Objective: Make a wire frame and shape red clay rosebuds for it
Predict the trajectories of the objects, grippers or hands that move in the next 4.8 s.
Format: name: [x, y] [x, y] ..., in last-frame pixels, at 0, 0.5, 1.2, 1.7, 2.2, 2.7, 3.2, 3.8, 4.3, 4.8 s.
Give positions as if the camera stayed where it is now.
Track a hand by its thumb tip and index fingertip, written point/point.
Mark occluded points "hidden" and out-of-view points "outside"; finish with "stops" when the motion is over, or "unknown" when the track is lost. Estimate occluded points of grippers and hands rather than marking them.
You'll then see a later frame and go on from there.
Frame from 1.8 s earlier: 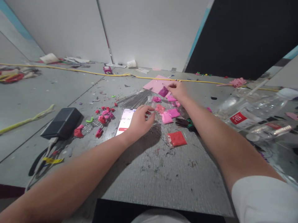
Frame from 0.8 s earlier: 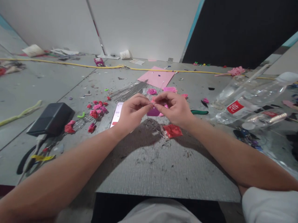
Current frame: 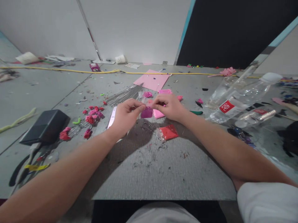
small bag of dark magenta clay: [147, 112] [154, 99] stops
bag of bright pink clay: [165, 92] [165, 92] [149, 97] [149, 103] [149, 113] [151, 112] [151, 112] [147, 114] [138, 101] [150, 111]
small bright pink clay piece: hidden hidden hidden hidden hidden hidden hidden hidden [179, 81] [183, 87]
left hand: [146, 108]/[145, 109] [143, 109]/[141, 104] [149, 107]/[146, 103] [151, 110]/[150, 110] [150, 112]/[149, 116] [149, 108]/[151, 110] [151, 109]/[149, 114] [149, 109]/[152, 106] [139, 98]/[139, 100] [151, 113]/[151, 105]
right hand: [149, 107]/[152, 108] [170, 86]/[172, 86] [158, 90]/[158, 91] [150, 103]/[155, 99] [150, 111]/[151, 110] [148, 111]/[155, 110] [155, 105]/[158, 108] [149, 109]/[154, 112] [172, 79]/[176, 92] [180, 94]/[183, 91]

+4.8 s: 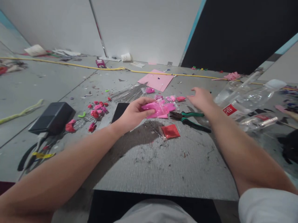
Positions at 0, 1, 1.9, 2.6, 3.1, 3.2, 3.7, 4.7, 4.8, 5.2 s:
bag of bright pink clay: [154, 109] [151, 109] [151, 107] [150, 108] [151, 105] [151, 106] [150, 105] [149, 107] [150, 106] [153, 114]
small bright pink clay piece: [189, 89] [195, 99] stops
left hand: [155, 111]/[155, 103] [154, 106]/[153, 104] [153, 103]/[148, 105] [156, 111]/[154, 103] [157, 114]/[155, 98] [157, 114]/[156, 99] [154, 107]/[153, 101] [149, 103]/[149, 100] [150, 103]/[149, 100] [155, 108]/[155, 104]
right hand: [184, 95]/[186, 92] [157, 110]/[156, 109] [157, 105]/[159, 108] [156, 111]/[154, 111] [159, 102]/[160, 102] [158, 104]/[160, 104] [158, 113]/[158, 111] [179, 95]/[179, 96] [164, 100]/[164, 101] [155, 109]/[157, 110]

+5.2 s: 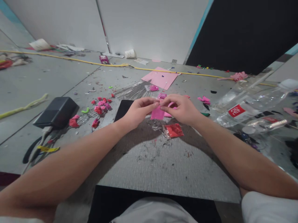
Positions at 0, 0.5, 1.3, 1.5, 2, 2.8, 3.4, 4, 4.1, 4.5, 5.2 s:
bag of bright pink clay: [158, 112] [161, 111] [157, 116] [152, 106] [149, 93] stops
nearly empty bag of pale pink clay: [175, 96] [175, 96] [175, 96] [175, 96] [175, 96] [160, 102] [146, 96] [147, 102] stops
flat bag of magenta clay: [174, 106] [174, 106] [174, 106] [174, 106] [174, 106] [173, 105] [173, 104] [180, 101] stops
bag of red clay: [175, 131] [175, 131] [175, 131] [175, 131] [175, 131] [175, 131] [175, 131] [175, 131] [175, 131] [175, 131] [185, 123]
coral pink clay lump: hidden hidden hidden hidden [182, 97] hidden hidden [190, 95] stops
left hand: [160, 106]/[160, 102] [158, 106]/[155, 110] [157, 106]/[155, 110] [148, 97]/[148, 99] [155, 108]/[155, 106] [152, 101]/[152, 102] [154, 106]/[154, 101] [156, 120]/[157, 121] [155, 122]/[158, 123] [157, 123]/[160, 124] [155, 118]/[150, 113]
right hand: [160, 107]/[161, 108] [160, 106]/[166, 101] [157, 107]/[162, 103] [168, 95]/[170, 97] [180, 99]/[178, 97] [166, 104]/[162, 100] [179, 103]/[180, 104] [166, 105]/[168, 103] [162, 109]/[164, 104] [167, 104]/[169, 102] [175, 133]/[177, 137]

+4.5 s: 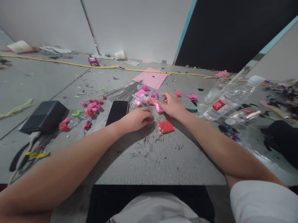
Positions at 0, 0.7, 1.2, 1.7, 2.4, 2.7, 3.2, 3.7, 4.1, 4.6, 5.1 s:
bag of red clay: [166, 127] [175, 120] [162, 120] [165, 117] [167, 122] [160, 119] [160, 124] [160, 125] [159, 125] [160, 125] [162, 129]
left hand: [150, 122]/[152, 122] [147, 117]/[142, 112] [162, 124]/[159, 127] [165, 125]/[163, 126] [164, 129]/[162, 132] [164, 127]/[162, 129] [163, 130]/[165, 117] [165, 132]/[164, 114] [164, 131]/[160, 126] [163, 129]/[160, 126] [168, 139]/[161, 131]
right hand: [158, 103]/[160, 101] [167, 129]/[169, 133] [168, 124]/[168, 125] [165, 128]/[167, 124] [171, 127]/[176, 127] [168, 124]/[169, 122] [171, 122]/[166, 123] [165, 125]/[165, 127] [166, 128]/[162, 129] [164, 128]/[161, 131] [166, 131]/[163, 139]

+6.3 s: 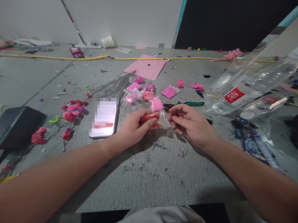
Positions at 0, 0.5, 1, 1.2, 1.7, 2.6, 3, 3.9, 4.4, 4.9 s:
bag of red clay: [152, 119] [158, 124] [169, 134] [169, 133] [170, 136] [167, 126] [169, 118] [173, 115] stops
thin silver wire frame: hidden hidden hidden hidden hidden [154, 127] [149, 124] [150, 131] [153, 135] [154, 125]
small red clay piece: hidden [182, 122] [181, 125] hidden hidden [187, 119] [181, 114] [177, 116] hidden hidden
left hand: [155, 119]/[155, 118] [161, 127]/[159, 122] [163, 129]/[162, 128] [163, 130]/[161, 131] [160, 130]/[159, 133] [157, 131]/[154, 124] [167, 150]/[158, 149] [153, 123]/[152, 125] [153, 135]/[147, 127] [158, 126]/[151, 121]
right hand: [169, 117]/[170, 114] [168, 121]/[170, 125] [167, 127]/[168, 128] [168, 127]/[168, 130] [169, 127]/[175, 135] [170, 116]/[173, 117] [174, 115]/[175, 111] [171, 120]/[169, 119] [165, 130]/[167, 132] [163, 131]/[163, 133]

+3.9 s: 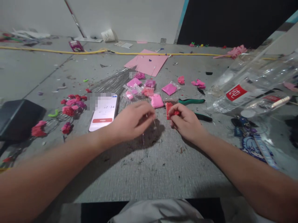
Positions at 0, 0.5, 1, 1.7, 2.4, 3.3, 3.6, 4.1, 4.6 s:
thin silver wire frame: [149, 127] [153, 131] [153, 121] [153, 122] [153, 123] [151, 119] [151, 119] stops
small red clay piece: [176, 113] hidden hidden [180, 128] hidden hidden hidden hidden hidden
left hand: [153, 119]/[151, 121] [153, 131]/[147, 123] [157, 122]/[151, 117] [157, 126]/[155, 120] [156, 128]/[154, 127] [154, 121]/[154, 120] [155, 119]/[151, 120] [154, 118]/[149, 124] [154, 117]/[148, 122]
right hand: [171, 117]/[169, 116] [165, 126]/[166, 128] [162, 127]/[162, 130] [162, 126]/[164, 130] [163, 127]/[164, 133] [166, 115]/[167, 127] [167, 112]/[169, 123] [167, 115]/[167, 121] [168, 115]/[171, 119]

